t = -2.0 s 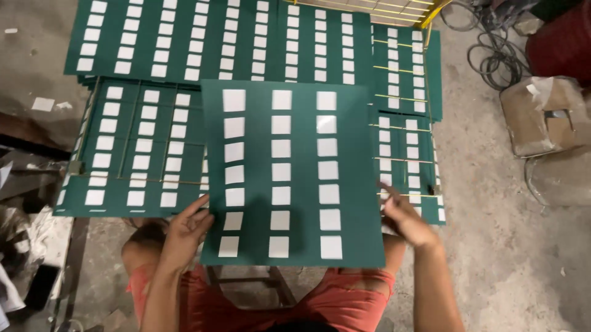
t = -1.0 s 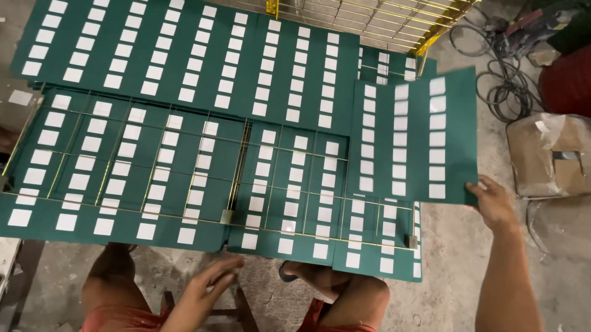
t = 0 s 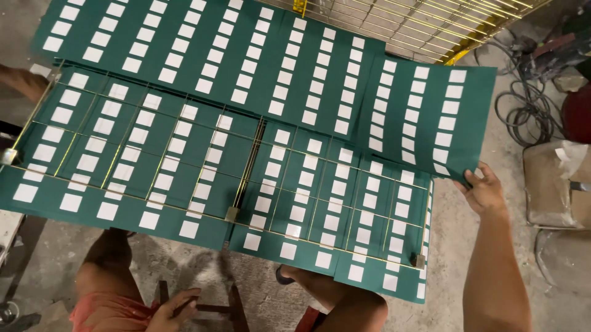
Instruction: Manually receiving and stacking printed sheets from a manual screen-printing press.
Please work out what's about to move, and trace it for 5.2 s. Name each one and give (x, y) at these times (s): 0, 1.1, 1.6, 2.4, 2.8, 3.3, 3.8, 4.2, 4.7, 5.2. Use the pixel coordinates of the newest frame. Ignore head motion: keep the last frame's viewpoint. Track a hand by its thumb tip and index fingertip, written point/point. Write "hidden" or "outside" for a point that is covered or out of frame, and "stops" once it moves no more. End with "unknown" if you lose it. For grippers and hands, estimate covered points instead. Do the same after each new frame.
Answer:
left hand: (194, 301)/(200, 291) (190, 279)/(196, 272) (168, 265)/(176, 258) (58, 322)/(71, 310) (82, 273)/(81, 280) (82, 257)/(76, 255) (24, 330)/(33, 321) outside outside outside
right hand: (466, 171)/(469, 160) (407, 195)/(422, 190) (268, 273)/(274, 261) outside outside outside outside outside outside outside

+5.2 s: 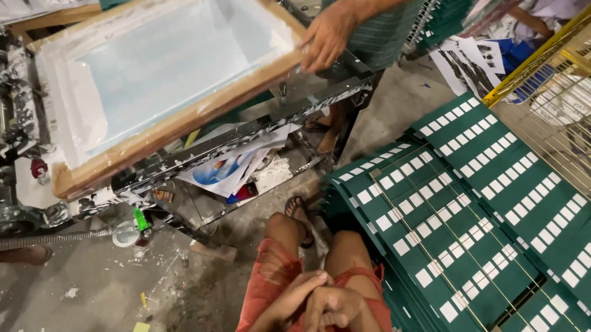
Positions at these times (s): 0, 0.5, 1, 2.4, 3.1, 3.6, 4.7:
green sheet with white squares: hidden hidden hidden hidden hidden (188, 90) (430, 275)
left hand: (325, 283)/(327, 265) (304, 272)/(301, 277) (301, 256)/(307, 246) (303, 251)/(310, 248) (300, 273)/(315, 255) (295, 273)/(312, 253) (331, 236)/(342, 234)
right hand: (345, 314)/(316, 325) (358, 262)/(330, 269) (318, 260)/(317, 256) (319, 216)/(323, 203) (280, 101)/(285, 94) (250, 81)/(267, 72) (533, 266)/(529, 259)

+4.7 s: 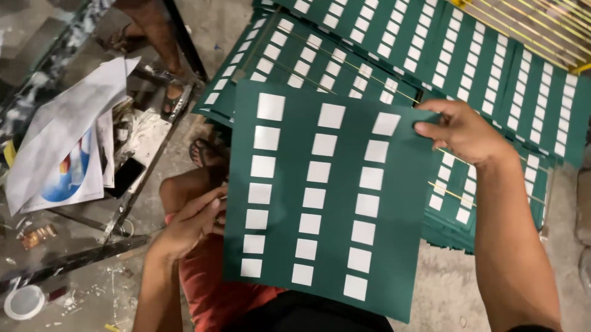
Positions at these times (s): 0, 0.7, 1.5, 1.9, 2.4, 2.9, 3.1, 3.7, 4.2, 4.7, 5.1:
green sheet with white squares: (323, 196) (275, 169) (285, 90) (287, 90) (285, 89) (273, 77) stops
left hand: (219, 204)/(235, 190) (185, 194)/(184, 170) (223, 207)/(217, 196) (221, 210)/(216, 199) (221, 209)/(218, 200) (244, 212)/(228, 193) (237, 222)/(218, 203) (240, 229)/(226, 211) (242, 225)/(228, 212) (243, 223)/(234, 212) (249, 220)/(238, 210)
right hand: (416, 126)/(412, 121) (348, 191)/(344, 179) (333, 122)/(336, 122) (331, 115)/(337, 119) (332, 120)/(341, 119) (247, 221)/(246, 195) (239, 231)/(232, 204) (235, 228)/(233, 200) (221, 213)/(218, 188) (12, 47)/(25, 15) outside/(24, 27)

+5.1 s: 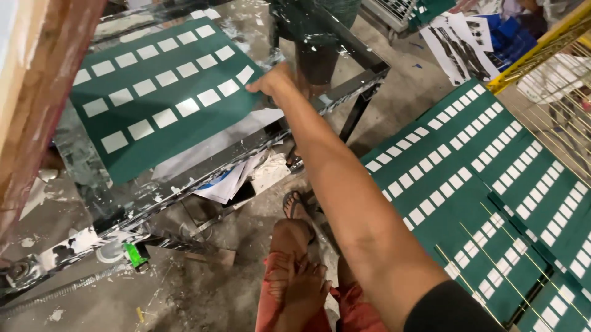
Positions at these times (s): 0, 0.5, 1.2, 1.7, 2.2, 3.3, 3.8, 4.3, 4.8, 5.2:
green sheet with white squares: (162, 88) (314, 172) (404, 311) (450, 290) (466, 248) (451, 233) (450, 233) (452, 231) (444, 239) (443, 238)
left hand: (330, 283)/(323, 269) (308, 266)/(313, 256) (346, 275)/(357, 253) (389, 255)/(397, 235) (312, 247)/(316, 240) (304, 247)/(308, 241) (305, 246)/(309, 241) (333, 228)/(334, 225) (331, 175)/(330, 182) (326, 174)/(325, 178)
right hand: (247, 89)/(269, 80) (437, 183)/(437, 166) (539, 312)/(532, 300) outside (509, 307)/(509, 298) (493, 298)/(501, 293) (495, 297)/(502, 293) (488, 299)/(495, 296) stops

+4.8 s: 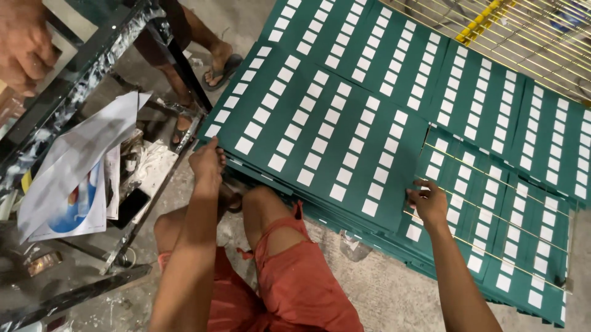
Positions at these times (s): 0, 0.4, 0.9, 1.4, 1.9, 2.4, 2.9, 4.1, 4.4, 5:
green sheet with white squares: (358, 148) (356, 147) (358, 143) (354, 141) (361, 132) stops
green sheet with white squares: hidden hidden hidden hidden outside outside (203, 183) (446, 206) (490, 212) (477, 191)
left hand: (215, 137)/(217, 145) (211, 138)/(213, 143) (207, 139)/(211, 139) (207, 139)/(211, 141) (234, 216)/(237, 211) (219, 221)/(222, 213) (171, 229)/(194, 216) (354, 202)/(363, 183) (355, 219)/(360, 208) (314, 208)/(320, 199)
right hand: (408, 192)/(414, 184) (407, 189)/(412, 181) (407, 187)/(411, 180) (411, 178)/(414, 173) (57, 49)/(67, 31) outside/(16, 38) (359, 125)/(351, 110) (472, 271)/(465, 258) (538, 268)/(536, 257) (526, 234)/(531, 231)

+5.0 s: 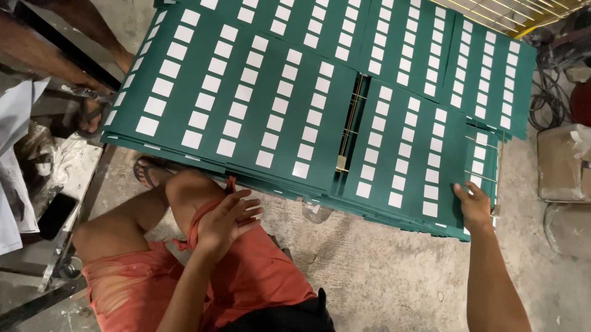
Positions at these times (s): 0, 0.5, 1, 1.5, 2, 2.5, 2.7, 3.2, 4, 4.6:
green sheet with white squares: (408, 152) (402, 149) (401, 176) hidden hidden hidden hidden hidden hidden hidden
left hand: (240, 204)/(248, 192) (239, 204)/(248, 194) (204, 231)/(205, 219) (164, 266)/(136, 244) (177, 254)/(165, 245) (177, 256)/(163, 247) (176, 257)/(158, 245) (53, 268)/outside (18, 299)/outside (66, 320)/(17, 321)
right hand: (455, 185)/(460, 181) (449, 183)/(454, 180) (278, 208)/(284, 191) (149, 265)/(144, 244) (149, 251)/(148, 234) (145, 251)/(144, 236) (119, 230)/(120, 206) (11, 199)/outside outside outside

